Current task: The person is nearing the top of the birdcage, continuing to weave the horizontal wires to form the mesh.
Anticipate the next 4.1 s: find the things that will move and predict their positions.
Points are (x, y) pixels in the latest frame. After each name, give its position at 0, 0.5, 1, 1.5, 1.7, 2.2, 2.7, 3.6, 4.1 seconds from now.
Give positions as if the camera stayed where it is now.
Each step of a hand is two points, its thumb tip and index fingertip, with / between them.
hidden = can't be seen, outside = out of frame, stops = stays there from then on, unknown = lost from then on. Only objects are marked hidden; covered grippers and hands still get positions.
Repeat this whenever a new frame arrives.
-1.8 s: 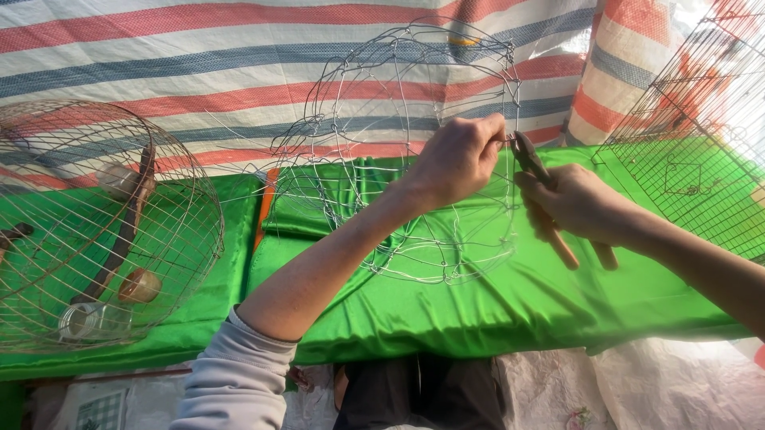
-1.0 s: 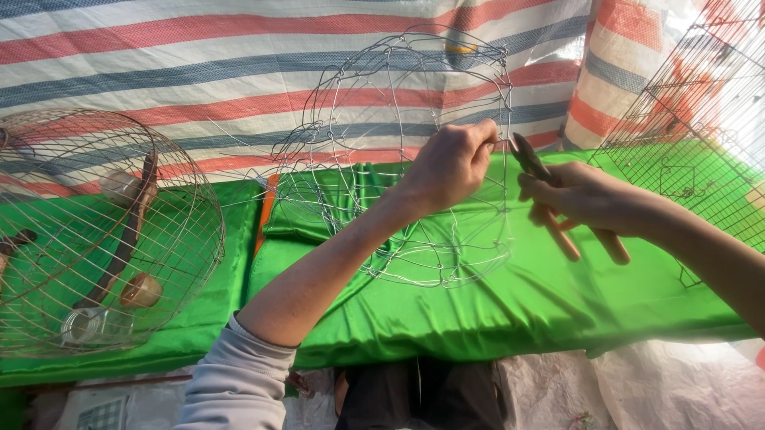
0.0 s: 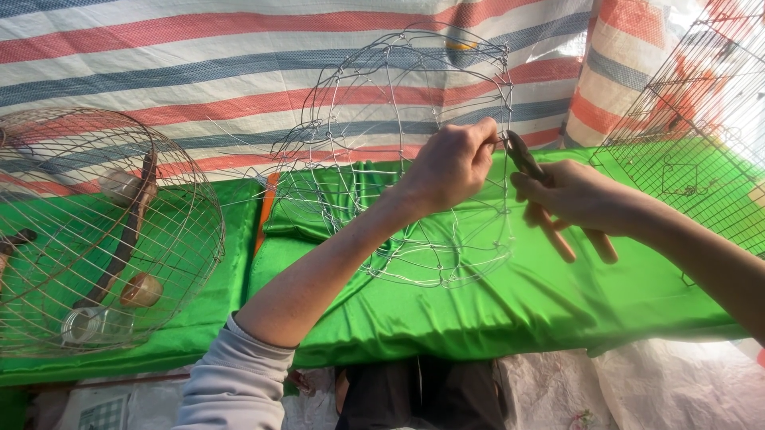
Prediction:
right hand: (515, 182)/(519, 209) (512, 183)/(515, 208) (503, 197)/(513, 218) (512, 192)/(519, 214) (512, 187)/(509, 207) (510, 182)/(509, 203) (503, 183)/(512, 208) stops

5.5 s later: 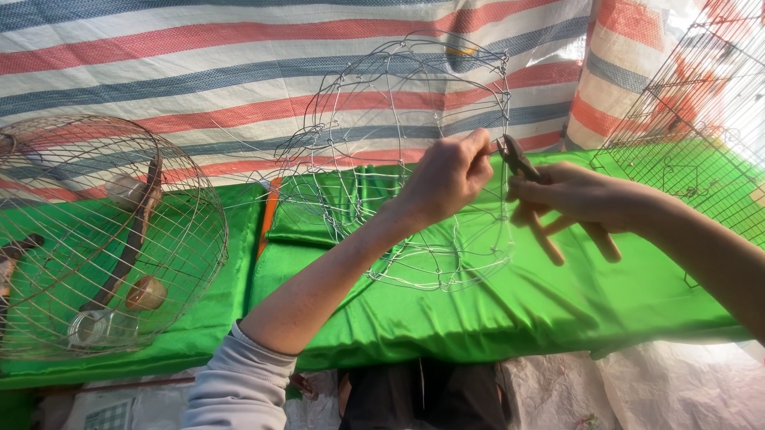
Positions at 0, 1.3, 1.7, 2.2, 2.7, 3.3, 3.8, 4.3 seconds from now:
red-handled pliers: (543, 195) (599, 249) (599, 250) (588, 231) stops
unfinished silver wire birdcage frame: (404, 165) (400, 162) (399, 159) (413, 157) (437, 157) (429, 159) (449, 162) (463, 170)
left hand: (486, 160)/(486, 163) (470, 148)/(486, 143) (473, 151)/(481, 148) (453, 142)/(463, 121) (344, 188)/(337, 184) (313, 48)/(312, 44) (332, 98)/(346, 88) (343, 116)/(354, 113)
right hand: (513, 187)/(510, 206) (568, 239)/(595, 245) (570, 239)/(594, 239) (498, 121)/(491, 113) (543, 102)/(519, 109) (546, 133)/(526, 123) (563, 133)/(555, 136) (576, 143)/(570, 144)

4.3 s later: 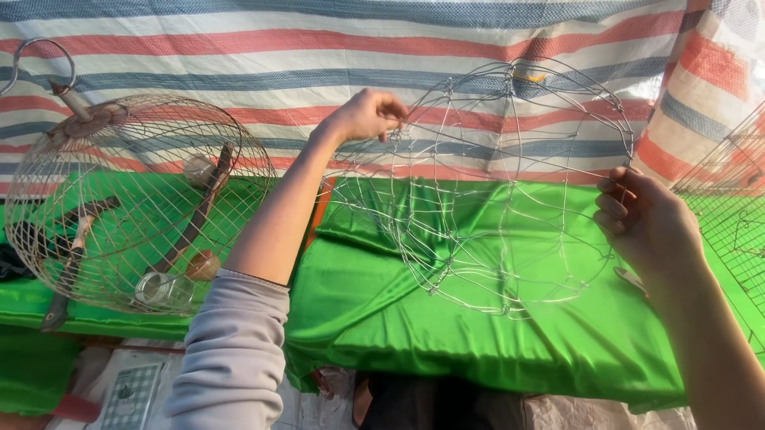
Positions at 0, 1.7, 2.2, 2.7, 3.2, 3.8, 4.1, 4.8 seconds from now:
unfinished silver wire birdcage frame: (504, 189) (468, 163) (523, 172) (525, 171) (516, 178) (520, 178) (519, 180) (541, 177)
left hand: (396, 124)/(406, 123) (559, 130)/(554, 152) (621, 158)/(646, 148) (568, 149)/(582, 127) (444, 162)/(428, 135) (430, 155)/(419, 165) (395, 160)/(393, 154) (373, 230)/(360, 212)
right hand: (623, 177)/(617, 177) (583, 272)/(587, 257) (629, 123)/(618, 122) (633, 116)/(611, 105) (585, 127)/(591, 103) (571, 131)/(598, 101) (599, 117)/(597, 115) (640, 70)/(628, 78)

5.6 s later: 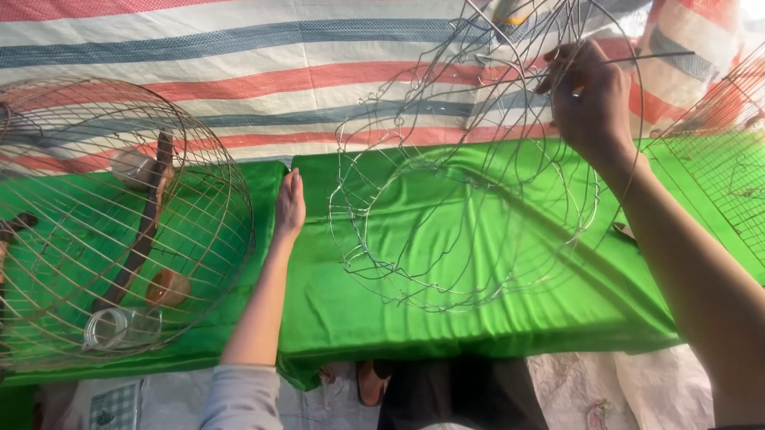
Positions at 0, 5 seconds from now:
unfinished silver wire birdcage frame: (478, 155) (446, 163)
green satin tablecloth: (514, 251) (502, 238)
right hand: (567, 73)/(554, 75) (606, 346)/(532, 352)

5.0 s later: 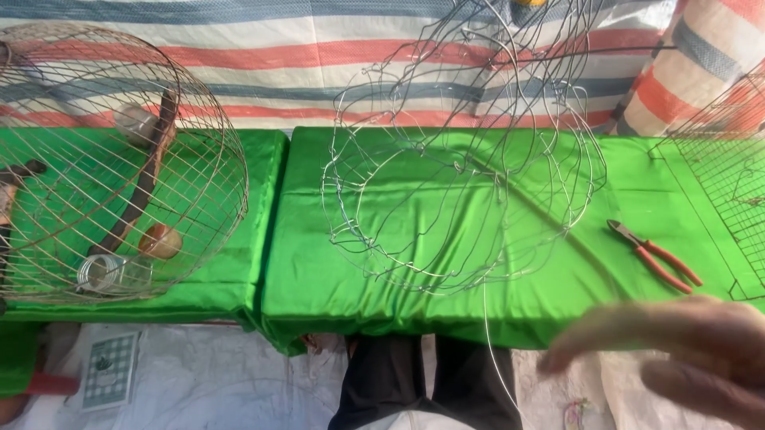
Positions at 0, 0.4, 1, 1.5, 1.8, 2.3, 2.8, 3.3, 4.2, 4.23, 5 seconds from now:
unfinished silver wire birdcage frame: (469, 149) (469, 149) (469, 149) (466, 128) (465, 124) (478, 117) (445, 84) (417, 97) (417, 100) (417, 101) (413, 106)
right hand: (631, 367)/(540, 361) (650, 261)/(578, 270) (625, 109)/(613, 89) (583, 90)/(570, 88) (575, 102)/(574, 89) (589, 80)/(584, 69) (597, 59)/(592, 43) (530, 74)/(536, 62) (499, 350)/(473, 337) (510, 336)/(481, 324) (641, 243)/(618, 251)

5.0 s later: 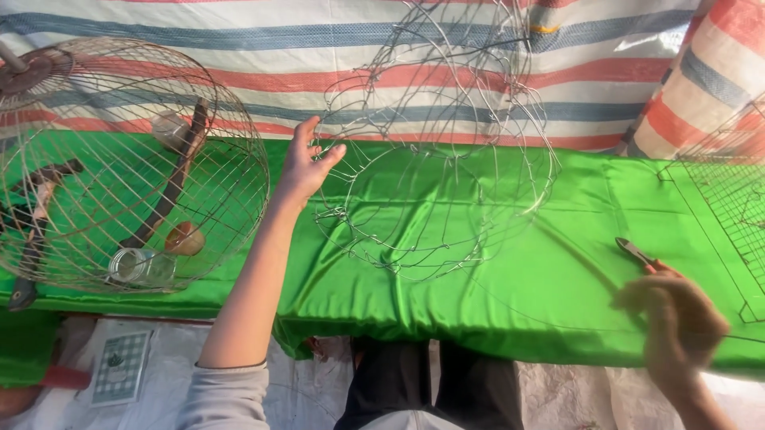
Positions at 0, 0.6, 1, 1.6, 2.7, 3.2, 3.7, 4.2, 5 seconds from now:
unfinished silver wire birdcage frame: (436, 143) (432, 141) (445, 140) (430, 133) (424, 139) (423, 139) (424, 139) (440, 120) (474, 113)
left hand: (344, 146)/(318, 117) (338, 146)/(312, 116) (360, 152)/(345, 122) (465, 242)/(474, 226) (492, 258)/(488, 246) (491, 252)/(491, 254) (488, 251)/(489, 259) (490, 249)/(487, 255) (448, 246)/(445, 242)
right hand: (658, 285)/(635, 292) (716, 294)/(710, 279) outside/(659, 35) outside outside (553, 9)/outside (533, 89)/(515, 86) (543, 92)/(540, 92) (577, 146)/(586, 117)

